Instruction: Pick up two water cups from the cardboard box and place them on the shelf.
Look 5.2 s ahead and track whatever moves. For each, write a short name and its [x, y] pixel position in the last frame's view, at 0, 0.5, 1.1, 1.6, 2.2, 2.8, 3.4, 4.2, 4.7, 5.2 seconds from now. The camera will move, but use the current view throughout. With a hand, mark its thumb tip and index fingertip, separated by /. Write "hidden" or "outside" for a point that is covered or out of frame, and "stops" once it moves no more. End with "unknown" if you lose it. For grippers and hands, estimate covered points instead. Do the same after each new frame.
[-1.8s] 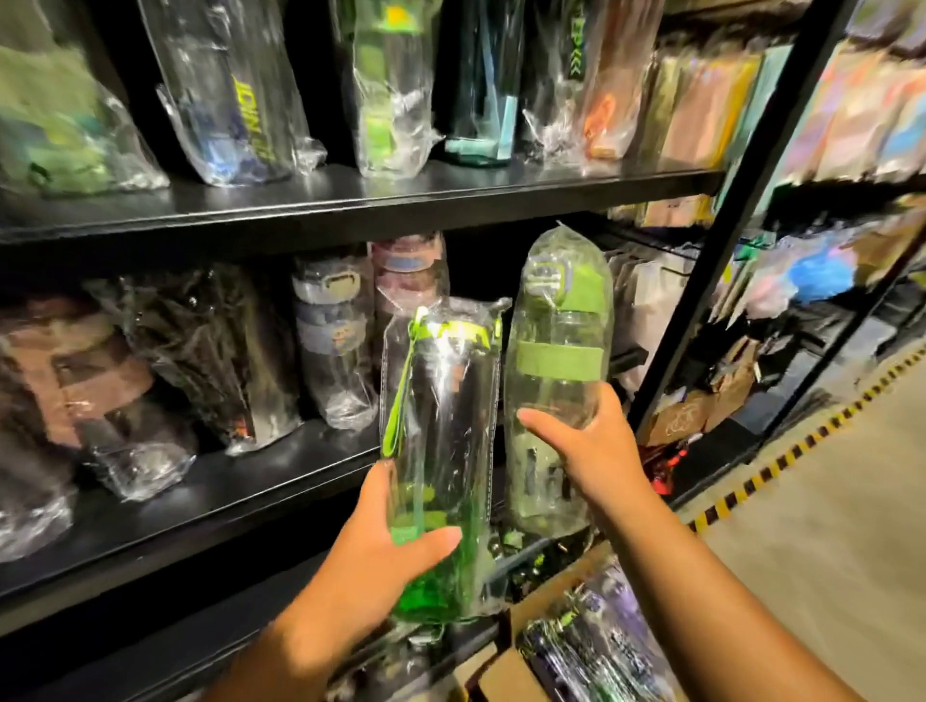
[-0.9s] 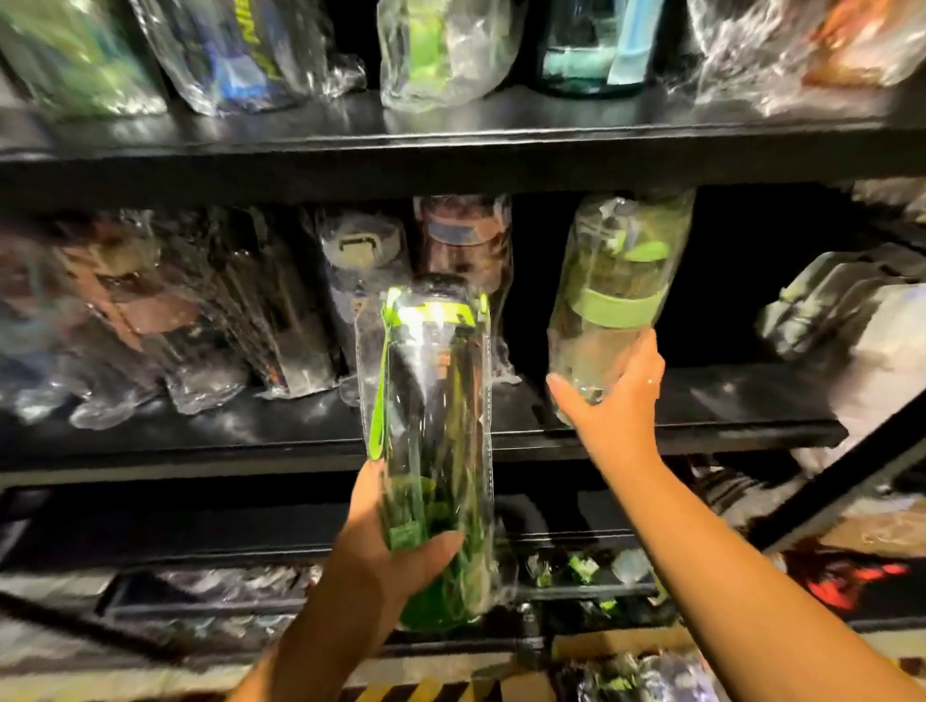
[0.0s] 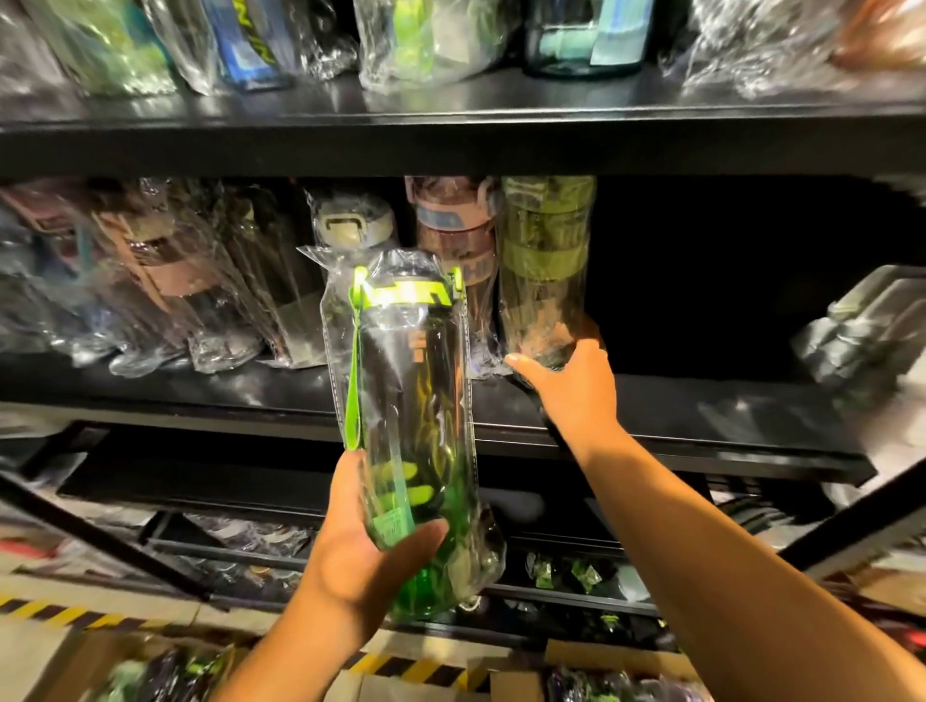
clear green bottle with lime strap: [415, 431] [465, 410] [763, 376] [762, 305] [688, 291] [660, 274] [634, 264] stops
left hand: [469, 556]/[414, 451] [491, 539]/[440, 428] [594, 480]/[580, 385] [537, 495]/[531, 435] [535, 498]/[534, 424] [532, 498]/[533, 428] [393, 647]/[387, 555] outside outside outside
right hand: [510, 356]/[559, 351] [548, 405]/[581, 354] [662, 417]/[715, 354] [661, 349]/[746, 307] [622, 414]/[678, 361] [605, 372]/[657, 366] [429, 630]/[458, 553] outside outside outside/[60, 694]

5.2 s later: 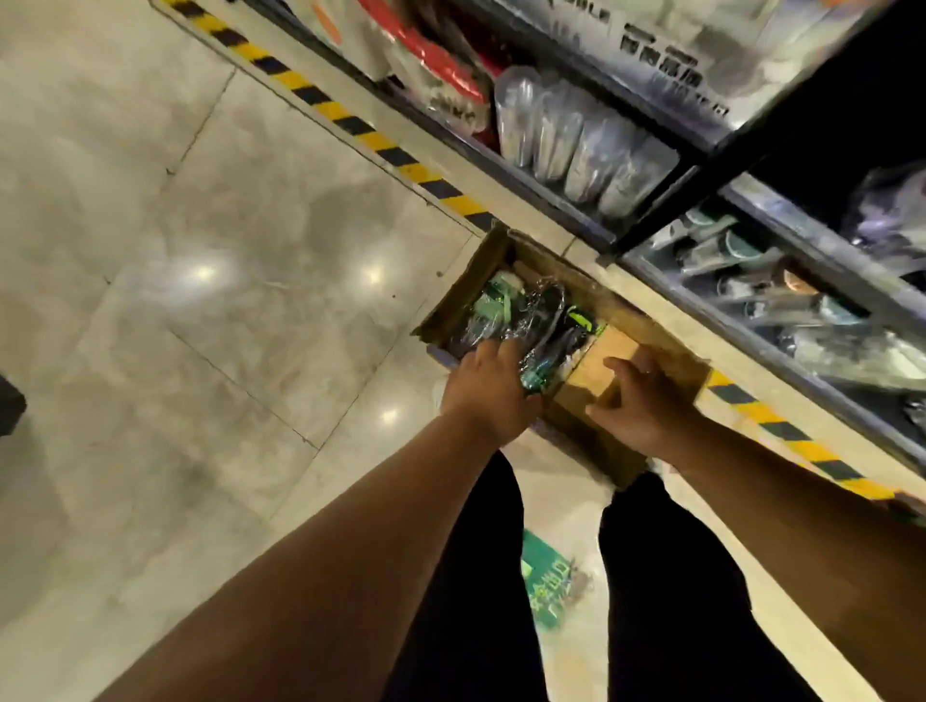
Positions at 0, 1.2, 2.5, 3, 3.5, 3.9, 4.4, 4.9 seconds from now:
smoky gray bottle with black lid: [535, 321] [540, 341] hidden hidden hidden hidden hidden hidden
clear green bottle with lime strap: [560, 347] [577, 361] hidden hidden hidden hidden hidden hidden
left hand: [536, 398]/[513, 340] [561, 360]/[530, 348] unknown
right hand: [583, 401]/[604, 358] [558, 367]/[596, 370] unknown

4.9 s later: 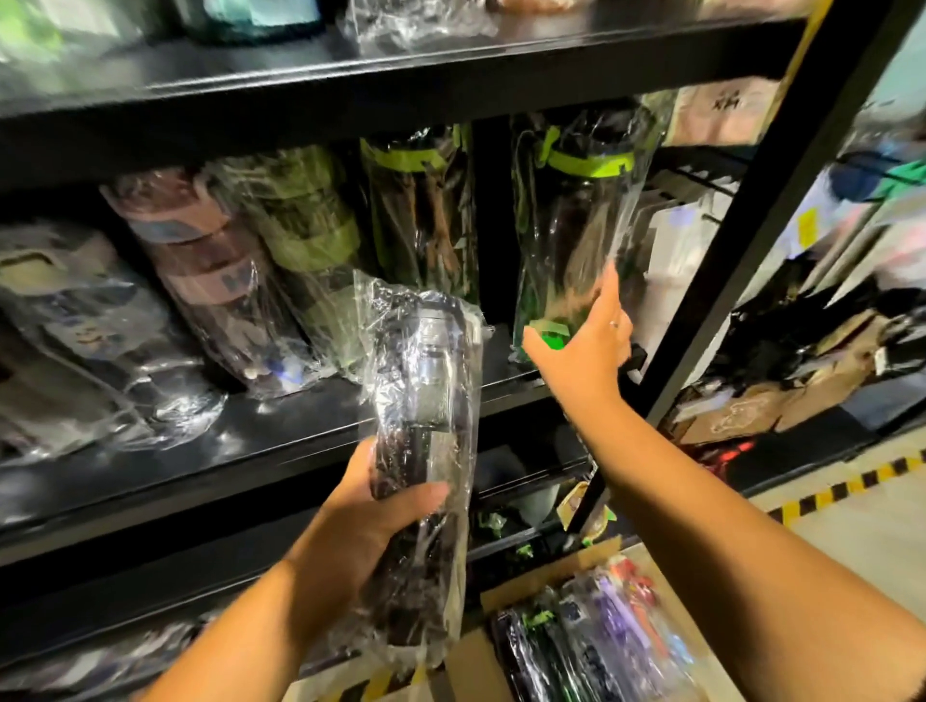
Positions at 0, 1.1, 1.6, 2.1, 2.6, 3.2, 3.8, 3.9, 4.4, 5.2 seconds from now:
smoky gray bottle with black lid: [420, 463] [486, 431] [617, 306] [657, 235] [647, 237] [641, 223] [612, 225] [607, 221] [575, 226] [545, 221]
clear green bottle with lime strap: [576, 239] [530, 216] stops
left hand: [451, 497]/[431, 443] [519, 503]/[477, 410] [484, 416]/[473, 378] [435, 432]/[434, 392] stops
right hand: [524, 325]/[606, 269] [525, 408]/[523, 369] [576, 333]/[649, 275] [591, 265]/[707, 240] [571, 334]/[677, 293] [574, 313]/[671, 276] [550, 313]/[633, 270] [547, 311]/[629, 267] [520, 318]/[599, 271] [501, 301]/[578, 259]

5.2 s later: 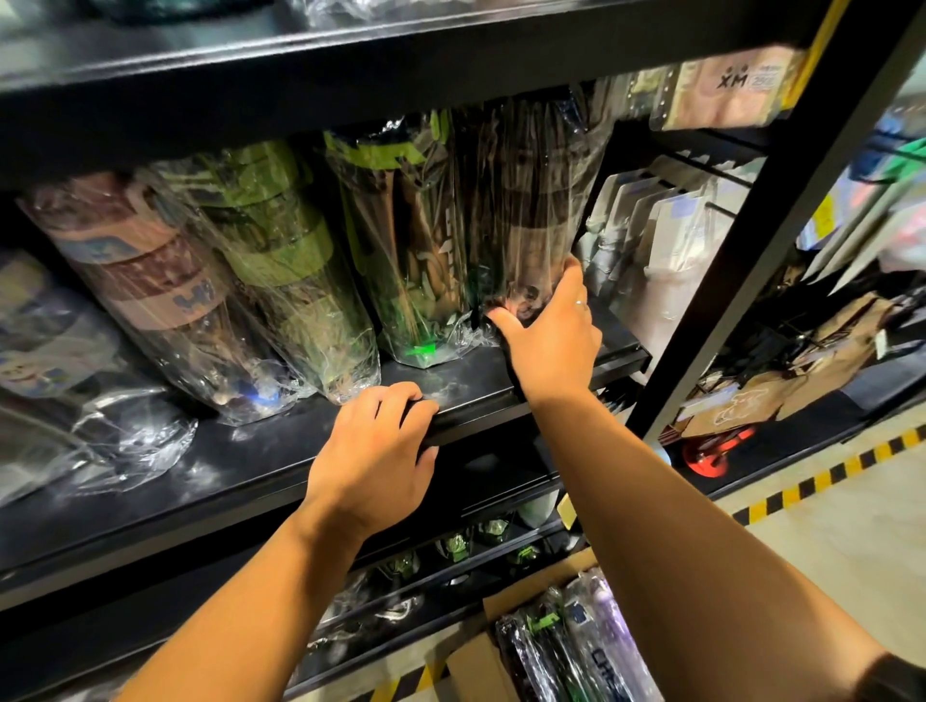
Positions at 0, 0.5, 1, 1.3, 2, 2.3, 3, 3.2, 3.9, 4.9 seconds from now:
purple bottle: [611, 630] [611, 630] [611, 630] [611, 630] [630, 624] [636, 647] outside outside outside [445, 574]
clear CHEER bottle: [590, 644] [590, 644] [590, 644] [590, 644] [590, 644] [590, 644] [605, 663] [601, 657] [578, 674] [533, 443]
left hand: [425, 456]/[422, 411] [444, 498]/[434, 427] outside outside/[550, 684] [616, 689]/[602, 682] [637, 636]/[622, 655] [578, 691]/[543, 692] [576, 694]/[540, 697] [526, 692]/[514, 675] [454, 543]/[450, 538]
right hand: [492, 305]/[574, 256] [515, 496]/[560, 439] outside/[645, 692] outside/[662, 664] [633, 676]/[649, 623] [640, 699]/[656, 646] outside/[627, 651] outside/[624, 644] outside/[579, 679] [514, 479]/[538, 430]

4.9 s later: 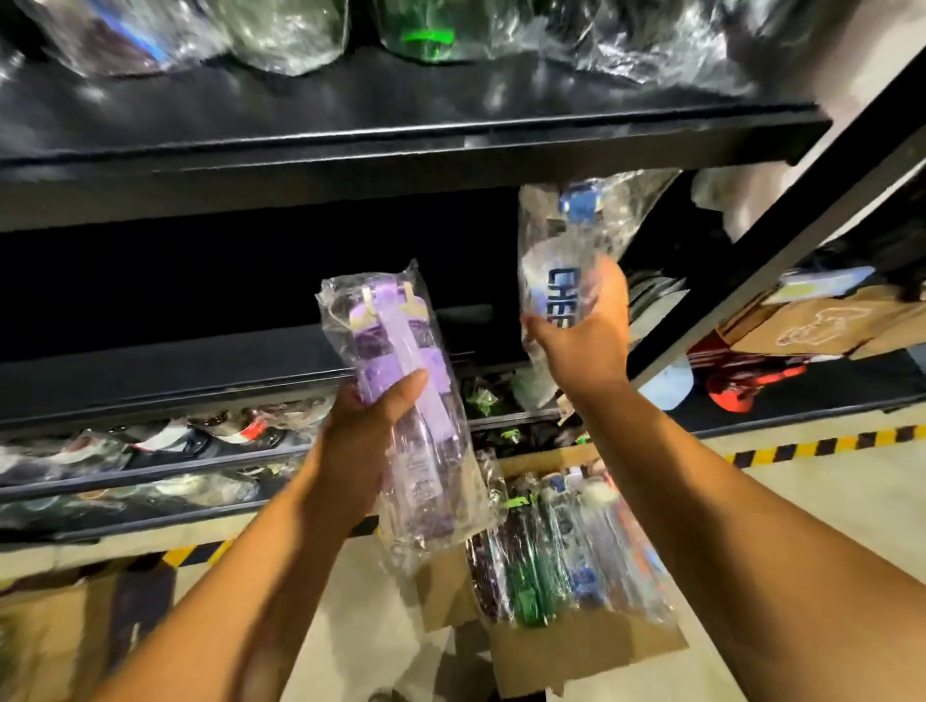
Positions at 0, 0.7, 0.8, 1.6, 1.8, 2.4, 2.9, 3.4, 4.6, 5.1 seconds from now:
purple bottle: [409, 412] [457, 335] [452, 311] [466, 252] [458, 245] [494, 231] [493, 244] [501, 248] stops
clear CHEER bottle: [564, 282] [577, 241] [579, 236] [590, 225] [586, 231] [586, 228] [580, 252] hidden hidden hidden
clear bottle with white lid: [622, 550] [622, 550] [622, 550] [622, 550] [622, 550] [622, 550] [622, 550] [622, 550] [608, 574] [583, 592]
left hand: [427, 367]/[425, 368] [480, 314]/[464, 307] [474, 292]/[468, 287] [509, 316]/[477, 308] [493, 296]/[480, 300] [520, 300]/[477, 300] [512, 328]/[469, 300] [530, 571]/[520, 507] [607, 556]/[583, 557] [592, 573]/[570, 570]
right hand: [526, 321]/[577, 265] [529, 305]/[556, 320] [531, 306]/[557, 328] [533, 306]/[583, 309] [532, 305]/[590, 297] [532, 306]/[589, 294] [532, 321]/[600, 299] [561, 568]/[599, 538] [608, 600]/[628, 567] [638, 551]/[666, 531]

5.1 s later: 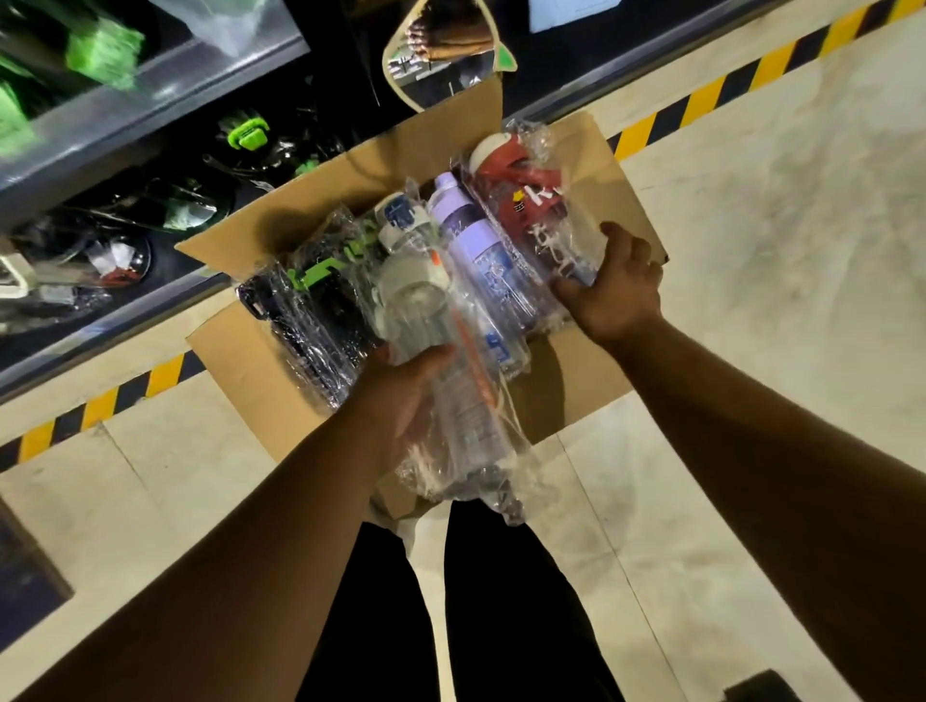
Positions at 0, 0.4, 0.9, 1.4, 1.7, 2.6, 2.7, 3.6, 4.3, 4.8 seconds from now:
clear bottle with white lid: [449, 384] [430, 398] [254, 407] hidden hidden hidden hidden hidden hidden hidden
clear bottle with red top: [535, 214] [538, 236] [431, 339] hidden hidden hidden hidden hidden hidden hidden
left hand: [454, 352]/[430, 353] [442, 385]/[415, 369] [317, 371]/[283, 317] outside unknown
right hand: [547, 284]/[597, 234] [537, 312]/[589, 272] [442, 476]/[468, 370] outside unknown

